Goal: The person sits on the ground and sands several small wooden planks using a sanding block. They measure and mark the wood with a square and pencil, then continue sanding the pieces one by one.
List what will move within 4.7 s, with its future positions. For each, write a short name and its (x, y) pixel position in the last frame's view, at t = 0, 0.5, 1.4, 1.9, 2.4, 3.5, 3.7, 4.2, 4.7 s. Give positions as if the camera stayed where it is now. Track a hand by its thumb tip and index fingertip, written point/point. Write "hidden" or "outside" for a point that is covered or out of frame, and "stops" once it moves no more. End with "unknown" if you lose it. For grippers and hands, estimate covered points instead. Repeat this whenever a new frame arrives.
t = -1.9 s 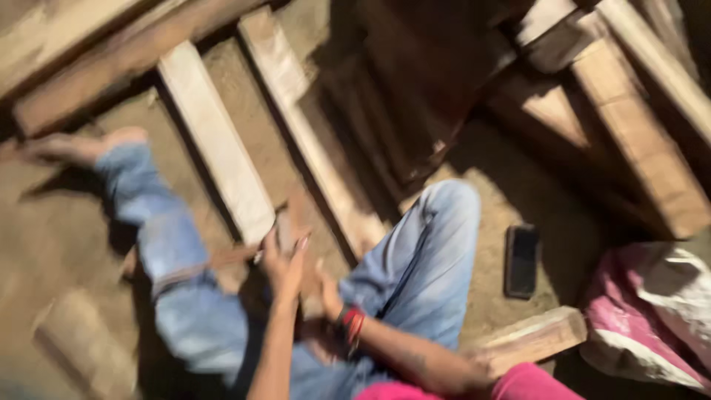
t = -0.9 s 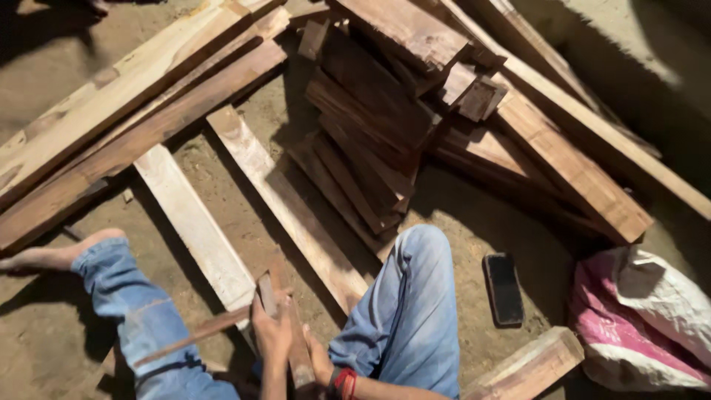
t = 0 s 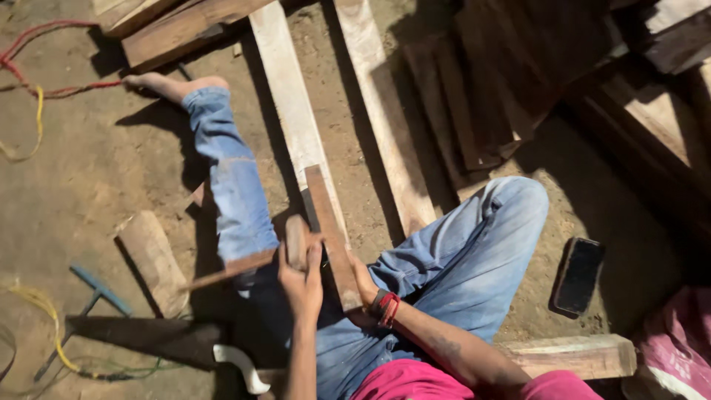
wooden marking gauge: (276, 254) (280, 238) (268, 178) hidden hidden (280, 216) (280, 217) (291, 256) (282, 246)
short reddish wooden block: (332, 239) (332, 254) (327, 244) hidden hidden (333, 249) (335, 252) (329, 233) (329, 222)
left hand: (317, 247)/(299, 234) (326, 220)/(296, 211) (305, 170)/(305, 165) unknown
right hand: (345, 246)/(325, 247) (349, 261)/(329, 266) (352, 247)/(332, 258) unknown

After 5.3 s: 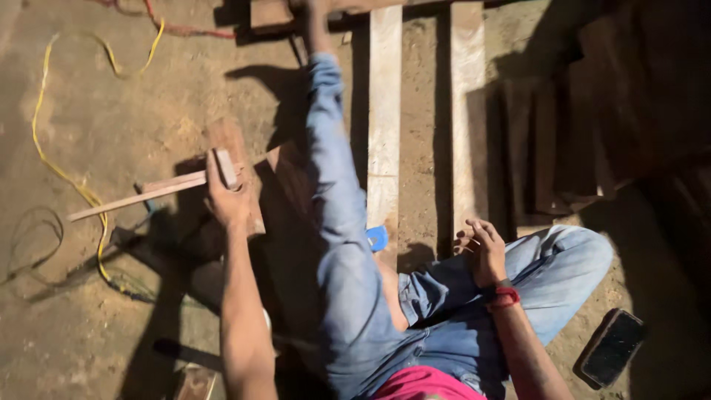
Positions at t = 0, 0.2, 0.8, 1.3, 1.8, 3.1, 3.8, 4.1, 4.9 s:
wooden marking gauge: (200, 179) (209, 202) (239, 223) (279, 221) (353, 217) (261, 265) (263, 265) (264, 267) (241, 266)
short reddish wooden block: (235, 172) (238, 177) (240, 191) stops
short wooden block with dark grain: (291, 178) (291, 178) (288, 197) (292, 205) (392, 203) (453, 239) (459, 236) (448, 221) (425, 186)
left hand: (250, 182)/(210, 152) (260, 195)/(228, 178) (297, 207)/(271, 197) (275, 233)/(291, 216) (361, 231)/(348, 197) (285, 266)/(277, 254) (285, 255)/(275, 249) (287, 252)/(276, 245) (278, 264)/(254, 252)
right hand: (477, 224)/(469, 222) (477, 225)/(471, 222) (477, 224)/(474, 219) (470, 221)/(467, 216) (420, 237)/(406, 204) (441, 250)/(407, 240) (437, 252)/(415, 232) (449, 220)/(417, 223) (457, 208)/(467, 175)

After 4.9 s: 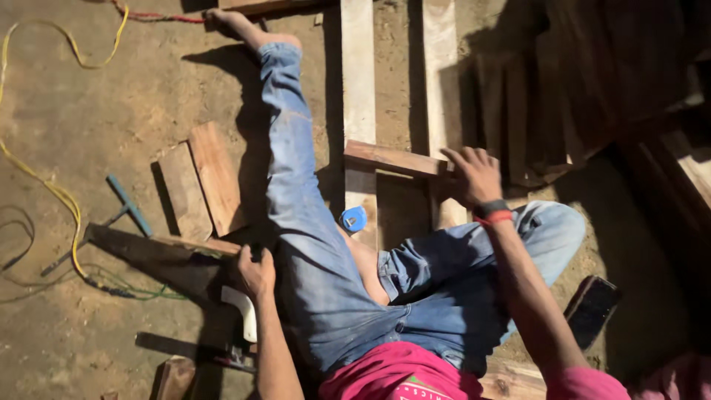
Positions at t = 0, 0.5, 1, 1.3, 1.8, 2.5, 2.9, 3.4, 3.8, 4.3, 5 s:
wooden marking gauge: (217, 248) (224, 254) (233, 262) stops
short reddish wooden block: (217, 178) (212, 175) (209, 162) (326, 160) (411, 186) (408, 176) stops
pink pen: (231, 362) (231, 362) (231, 362) (231, 362) (231, 362) (231, 362) (231, 362) (231, 362) (231, 362) (224, 364) (217, 366)
left hand: (261, 250)/(237, 239) (242, 206)/(216, 216) (225, 187)/(196, 187) (293, 208)/(281, 179) (358, 196)/(365, 170) (362, 186)/(334, 166) (358, 190)/(334, 171) (362, 187)/(341, 173) (365, 187)/(336, 162) (213, 319)/(202, 313) (232, 352)/(219, 358)
right hand: (436, 185)/(445, 152) (469, 185)/(477, 162) (467, 175)/(478, 154) (481, 169)/(480, 154) (466, 186)/(468, 176) (471, 179)/(479, 165) (470, 180)/(479, 168) (472, 178)/(480, 166) (478, 173)/(479, 161) (482, 174)/(488, 162) (483, 180)/(500, 168)

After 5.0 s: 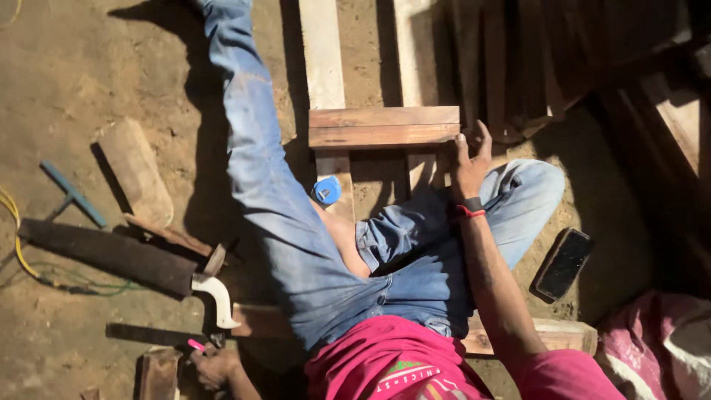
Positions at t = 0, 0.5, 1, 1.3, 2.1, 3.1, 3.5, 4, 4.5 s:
metal try square: (161, 337) (161, 337) (232, 262) (328, 261) (363, 158) (363, 163) stops
pink pen: (198, 347) (206, 325) (222, 296) (308, 233) (352, 188) (272, 192) (281, 188) (338, 128) (332, 145)
left hand: (213, 331)/(200, 338) (219, 326)/(194, 320) (231, 296)/(226, 286) (333, 230)/(333, 242) (364, 197)/(354, 196) (289, 187)/(294, 178) (300, 176)/(310, 172) (351, 124)/(348, 112) (343, 134)/(341, 123)
right hand: (460, 137)/(477, 122) (466, 136)/(486, 121) (345, 237)/(346, 208) (341, 267)/(336, 217) (375, 104)/(381, 78) (374, 110)/(380, 84) stops

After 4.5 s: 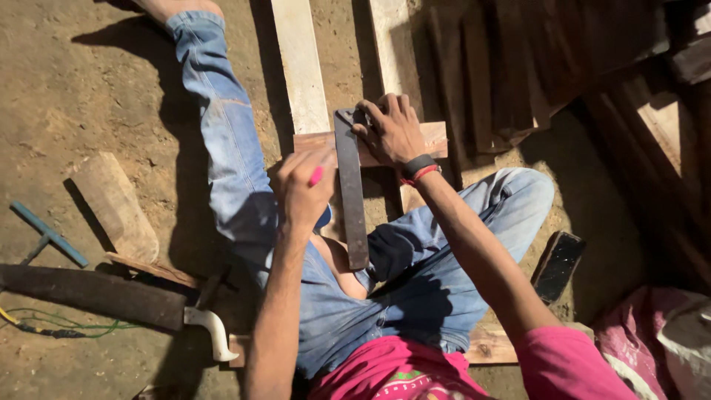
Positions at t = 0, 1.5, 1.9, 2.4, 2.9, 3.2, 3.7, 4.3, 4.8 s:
metal try square: (351, 183) (409, 230) (390, 176) (391, 178) (392, 178) (395, 178) (406, 175) (405, 174) (409, 179)
pink pen: (318, 173) (429, 189) (408, 181) (407, 177) (408, 176) (414, 174) (424, 149) (417, 163) (426, 157)
left hand: (328, 156)/(325, 144) (349, 174)/(348, 143) (350, 130)/(355, 103) (357, 137)/(359, 112) (355, 139)/(356, 113) (357, 137)/(358, 112) stops
right hand: (355, 127)/(362, 102) (425, 194)/(394, 188) (383, 191)/(376, 181) (380, 182)/(374, 179) (381, 182)/(375, 178) (390, 181)/(383, 177) (409, 140)/(411, 130) (398, 161)/(398, 150) (409, 156)/(408, 144)

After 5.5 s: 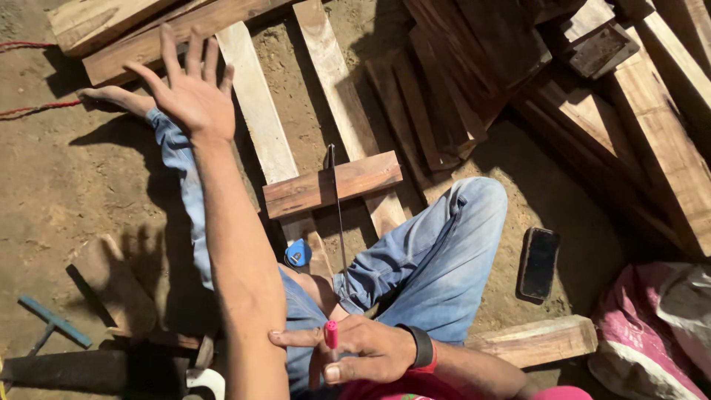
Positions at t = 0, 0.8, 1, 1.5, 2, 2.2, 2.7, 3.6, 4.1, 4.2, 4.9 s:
short reddish wooden block: (334, 192) (334, 192) (332, 195) (341, 224) (334, 190) stops
short wooden block with dark grain: (330, 176) (330, 176) (328, 180) (337, 205) (329, 170) stops
metal try square: (338, 206) (207, 203) (165, 284) (195, 313) (181, 277) (241, 239) (310, 243) (368, 213) (357, 194) (360, 184) (292, 148)
pink pen: (331, 337) (329, 159) (320, 167) (328, 208) (315, 183) (337, 214) (341, 226) (326, 242) (318, 251) (294, 253) (287, 256)
left hand: (140, 76)/(173, 35) (252, 253)/(225, 242) (208, 316)/(178, 310) (233, 337)/(205, 336) (230, 318)/(193, 310) (283, 294)/(256, 275) (296, 278)/(273, 246) (324, 285)/(333, 261) (321, 263)/(328, 253) (298, 259)/(307, 250) (277, 254)/(284, 246)
right hand: (333, 374)/(339, 379) (341, 177)/(335, 157) (340, 182)/(330, 165) (344, 223)/(329, 182) (339, 181)/(320, 154) (322, 249)/(324, 200) (323, 267)/(313, 238) (340, 288)/(337, 256) (353, 288)/(349, 252) (356, 275)/(354, 241) (343, 204)/(333, 182)

